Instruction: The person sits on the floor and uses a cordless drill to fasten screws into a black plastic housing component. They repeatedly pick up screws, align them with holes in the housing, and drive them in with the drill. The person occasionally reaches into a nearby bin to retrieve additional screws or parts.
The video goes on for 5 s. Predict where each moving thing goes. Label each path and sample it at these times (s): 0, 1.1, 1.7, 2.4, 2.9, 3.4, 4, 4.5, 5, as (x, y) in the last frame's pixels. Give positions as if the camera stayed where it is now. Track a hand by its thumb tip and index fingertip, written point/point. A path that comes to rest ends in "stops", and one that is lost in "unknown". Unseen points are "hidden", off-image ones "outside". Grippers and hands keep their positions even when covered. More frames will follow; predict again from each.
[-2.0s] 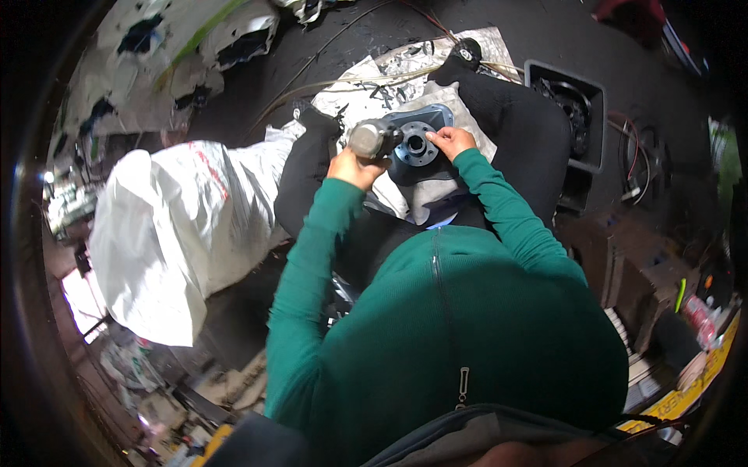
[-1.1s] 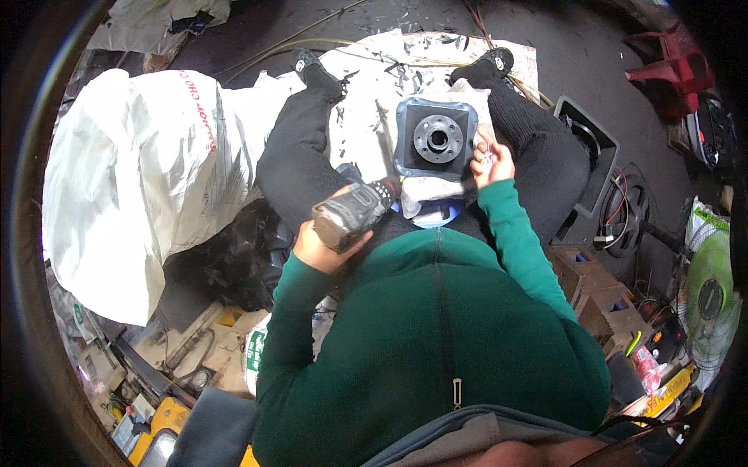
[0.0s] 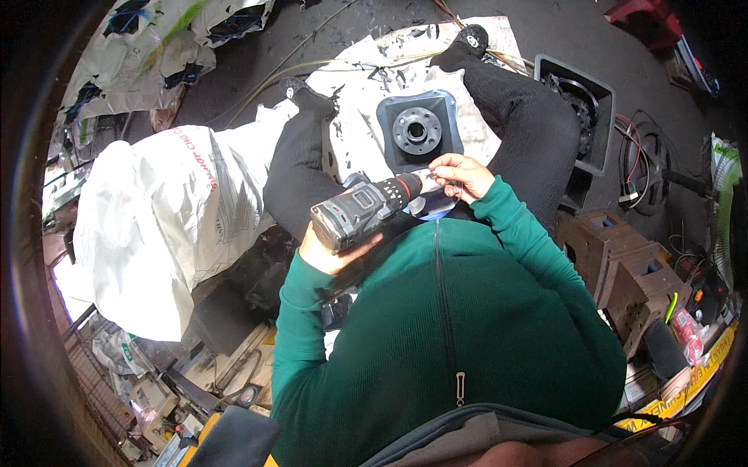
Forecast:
grey cordless drill: (360, 210) (386, 159) (372, 165) (373, 138) (383, 207) (382, 200) (380, 177) (399, 167) (398, 164)
handful of small screws: (453, 183) hidden hidden hidden (454, 168) (448, 170) hidden hidden hidden
left hand: (376, 243)/(364, 202) (371, 183)/(379, 139) (371, 187)/(369, 148) (380, 174)/(369, 136) (390, 227)/(385, 186) (393, 219)/(388, 182) (382, 201)/(379, 157) (388, 184)/(398, 143) (392, 186)/(396, 147)
right hand: (439, 168)/(431, 167) (427, 138)/(430, 142) (427, 141)/(430, 144) (430, 133)/(439, 135) (454, 140)/(445, 134) (447, 135)/(428, 136) (448, 151)/(441, 154) (408, 156)/(411, 162) (405, 159)/(405, 161)

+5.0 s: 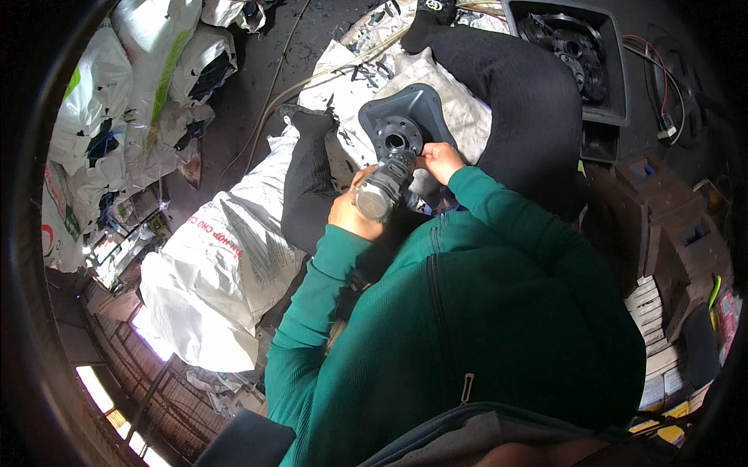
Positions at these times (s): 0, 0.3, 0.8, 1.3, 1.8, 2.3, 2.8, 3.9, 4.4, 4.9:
grey cordless drill: (382, 188) (364, 183) (393, 230) (377, 239) (368, 231) (350, 178) (363, 160) (392, 256) (385, 271) (395, 255)
black plastic horn housing with flange: (404, 126) (404, 119) (403, 135) (403, 135) (403, 135) (406, 124) (403, 119) (386, 124) (331, 282) hidden
left hand: (384, 210)/(375, 172) (377, 216)/(367, 189) (393, 261)/(386, 226) (384, 266)/(368, 231) (373, 255)/(368, 227) (359, 213)/(348, 181) (362, 191)/(354, 156) (395, 269)/(384, 233) (416, 266)/(410, 249) (200, 248)/(201, 246)
right hand: (407, 159)/(410, 158) (408, 153)/(420, 156) (439, 151)/(415, 167) (430, 156)/(412, 165) (425, 164)/(418, 162) (432, 130)/(433, 132) (411, 142)/(420, 144) (395, 141)/(404, 128) (346, 278)/(339, 269) (346, 152)/(343, 148)

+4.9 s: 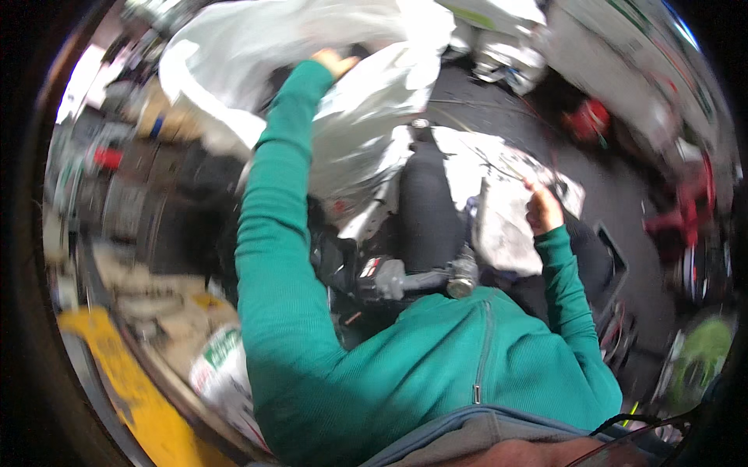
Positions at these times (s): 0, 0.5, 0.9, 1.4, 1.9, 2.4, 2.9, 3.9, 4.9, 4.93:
grey cordless drill: (430, 278) (430, 278) (430, 278) (430, 278) (430, 279) (485, 253) (489, 262) (493, 205) (487, 184) (487, 185)
black plastic horn housing: (354, 55) (384, 35) (519, 226) (518, 228) (518, 228) (518, 228) (518, 228) (525, 223) stops
round black flange with holes: hidden hidden (586, 276) (576, 233) (525, 225) (534, 224) (534, 224) (519, 226) stops
left hand: (348, 60)/(331, 62) (309, 61)/(315, 42) (493, 196)/(487, 197) (405, 302)/(425, 266) (420, 294)/(438, 253) (488, 270)/(511, 240) (493, 273)/(512, 248) (496, 224)/(503, 200) (484, 200)/(492, 184) (483, 200)/(492, 184)
right hand: (535, 190)/(525, 186) (593, 294)/(592, 296) (584, 279)/(586, 284) (581, 247)/(587, 245) (518, 246)/(524, 238) (539, 245)/(534, 226) (534, 246)/(538, 234) (526, 226)/(521, 232) (517, 225)/(513, 230) (517, 226)/(513, 232)

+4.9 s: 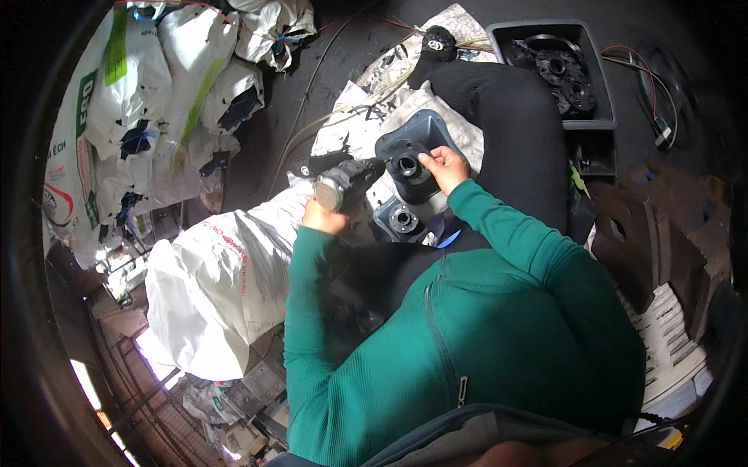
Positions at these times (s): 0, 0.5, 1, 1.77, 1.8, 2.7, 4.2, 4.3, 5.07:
grey cordless drill: (345, 184) (356, 182) (338, 217) (373, 249) (371, 251) (373, 254) (380, 207) (377, 209) (362, 214)
left hand: (350, 207)/(342, 183) (365, 204)/(354, 183) (358, 231)/(352, 204) (384, 268)/(376, 238) (383, 269)/(376, 240) (378, 263)/(370, 235) (369, 227)/(374, 187) (372, 225)/(374, 186) (380, 236)/(369, 210)
right hand: (419, 156)/(426, 158) (425, 161)/(434, 163) (447, 144)/(445, 145) (434, 203)/(410, 175) (434, 203)/(410, 176) (422, 187)/(415, 186) (434, 162)/(435, 165) (435, 164)/(436, 168) (434, 156)/(439, 160)

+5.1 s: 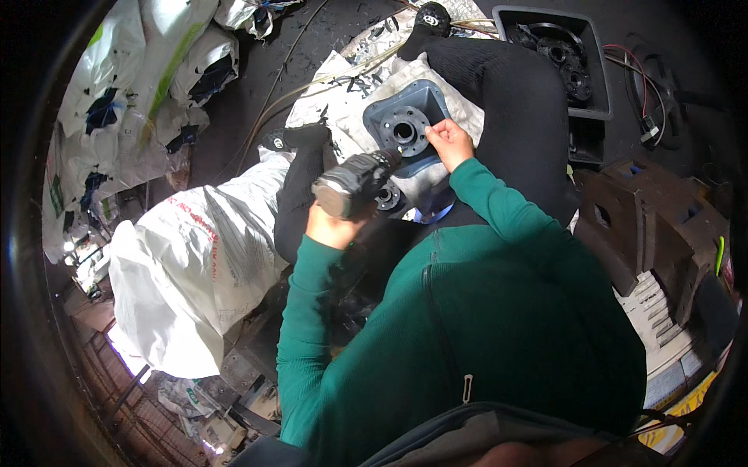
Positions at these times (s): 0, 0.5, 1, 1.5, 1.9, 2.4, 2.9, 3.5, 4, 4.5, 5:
grey cordless drill: (352, 186) (388, 224) (366, 228) (373, 220) (373, 183) (377, 190) (380, 168) (384, 219) (365, 226) (371, 217) (353, 154)
handful of small screws: hidden (459, 167) (445, 191) hidden hidden hidden hidden (453, 186) (445, 187) hidden hidden
left hand: (372, 210)/(359, 182) (399, 251)/(392, 220) (377, 250)/(374, 225) (380, 234)/(377, 202) (376, 207)/(376, 168) (386, 193)/(384, 148) (384, 201)/(375, 166) (396, 249)/(392, 226) (376, 254)/(371, 228) (375, 236)/(370, 201) (362, 175)/(359, 144)
right hand: (425, 129)/(430, 134) (451, 133)/(436, 128) (433, 161)/(421, 163) (433, 154)/(420, 160) (416, 152)/(418, 154) (411, 160)/(411, 162) (410, 154)/(416, 157) (444, 156)/(415, 167) (428, 168)/(417, 166) (424, 154)/(418, 153) (418, 132)/(421, 132)

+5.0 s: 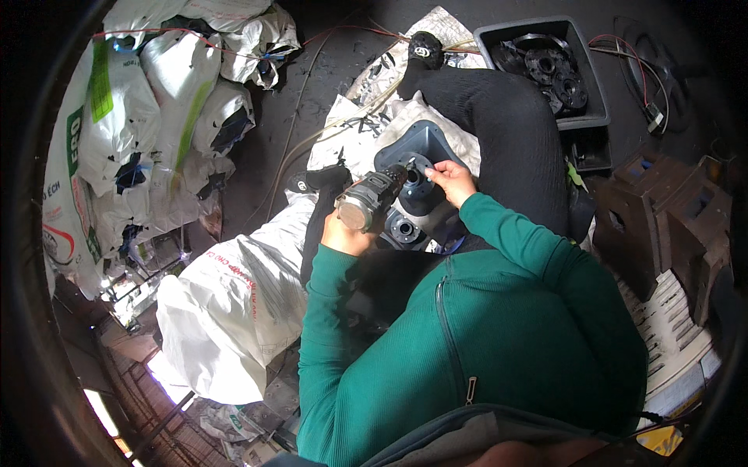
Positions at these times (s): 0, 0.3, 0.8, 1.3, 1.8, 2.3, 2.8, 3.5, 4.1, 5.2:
grey cordless drill: (368, 198) (375, 204) (380, 200) (419, 278) (411, 302) (408, 288) (408, 288) (408, 288) (416, 290) (396, 268)
black plastic horn housing: (418, 161) (421, 163) (420, 160) (400, 162) (344, 326) hidden hidden hidden hidden hidden
black plastic horn housing: hidden hidden hidden hidden hidden (231, 296) (184, 355) (415, 177) (402, 187) (402, 187)
round black flange with holes: hidden hidden hidden hidden hidden hidden hidden (577, 76) (411, 157) (396, 183)
left hand: (374, 224)/(368, 195) (378, 221)/(369, 180) (383, 215)/(375, 177) (407, 305)/(389, 268) (419, 324)/(411, 305) (232, 305)/(229, 303) (198, 327)/(188, 322) (427, 212)/(438, 195) (414, 317)/(390, 291) (406, 294)/(388, 265)
right hand: (424, 171)/(428, 169) (422, 180)/(425, 180) (425, 181)/(429, 182) (410, 170)/(415, 167) (364, 322)/(358, 317) (366, 190)/(362, 183) (577, 98)/(582, 94) (593, 74)/(593, 79) (430, 137)/(430, 142) (442, 151)/(408, 162)

